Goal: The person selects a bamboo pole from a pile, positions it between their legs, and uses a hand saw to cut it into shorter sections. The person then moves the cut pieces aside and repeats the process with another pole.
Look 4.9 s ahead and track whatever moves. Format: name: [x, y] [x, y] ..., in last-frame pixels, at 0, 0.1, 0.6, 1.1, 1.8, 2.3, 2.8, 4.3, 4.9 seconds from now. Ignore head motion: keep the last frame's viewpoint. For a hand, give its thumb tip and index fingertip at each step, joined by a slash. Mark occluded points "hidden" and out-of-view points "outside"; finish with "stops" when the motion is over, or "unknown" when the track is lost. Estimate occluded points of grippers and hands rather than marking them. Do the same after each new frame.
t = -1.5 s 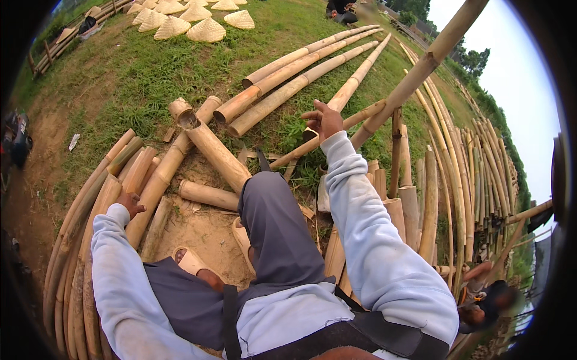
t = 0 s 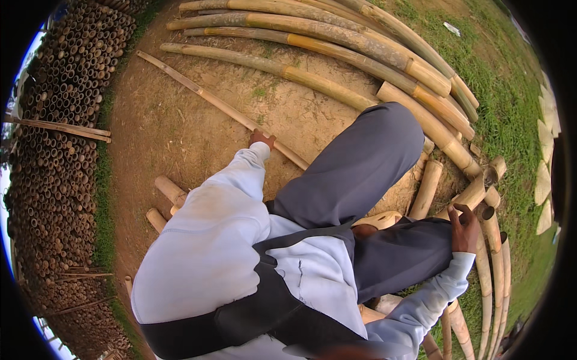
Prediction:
thin split bamboo strip: [225, 108] [227, 109] [236, 108] [212, 132] [214, 154] [201, 147] stops
thick tan bamboo pole: [317, 15] [317, 15] [317, 15] [317, 15] [317, 15] [317, 15] [342, 46] [355, 89] [360, 86]
left hand: [274, 138]/[257, 131] [264, 136]/[248, 143] [269, 126]/[268, 135] [223, 135]/[235, 148] [255, 167]/[254, 180] [260, 181]/[255, 189] [252, 187]/[248, 195] [252, 148]/[244, 157] [258, 144]/[251, 155]
right hand: [452, 209]/[457, 209] [453, 206]/[458, 207] [458, 213]/[459, 216] [457, 216]/[459, 211] [473, 127]/[486, 134] [465, 131]/[469, 147] [437, 97]/[438, 102] [461, 152]/[458, 161] [468, 139]/[461, 152]

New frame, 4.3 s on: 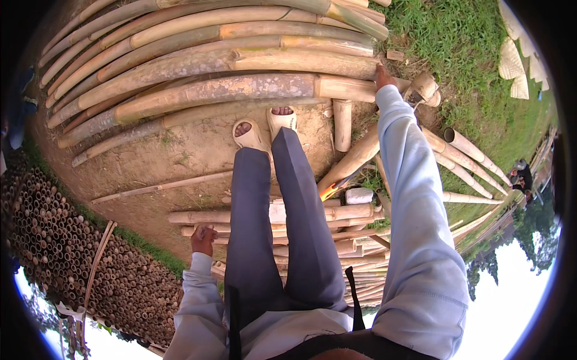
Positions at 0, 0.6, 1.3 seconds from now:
thick tan bamboo pole: [225, 60] [226, 57] [151, 118]
left hand: [210, 225]/[211, 227] [210, 218]/[211, 221] [186, 169]/[204, 166]
right hand: [375, 65]/[376, 67] [379, 56]/[376, 61] [418, 131]/[403, 127]

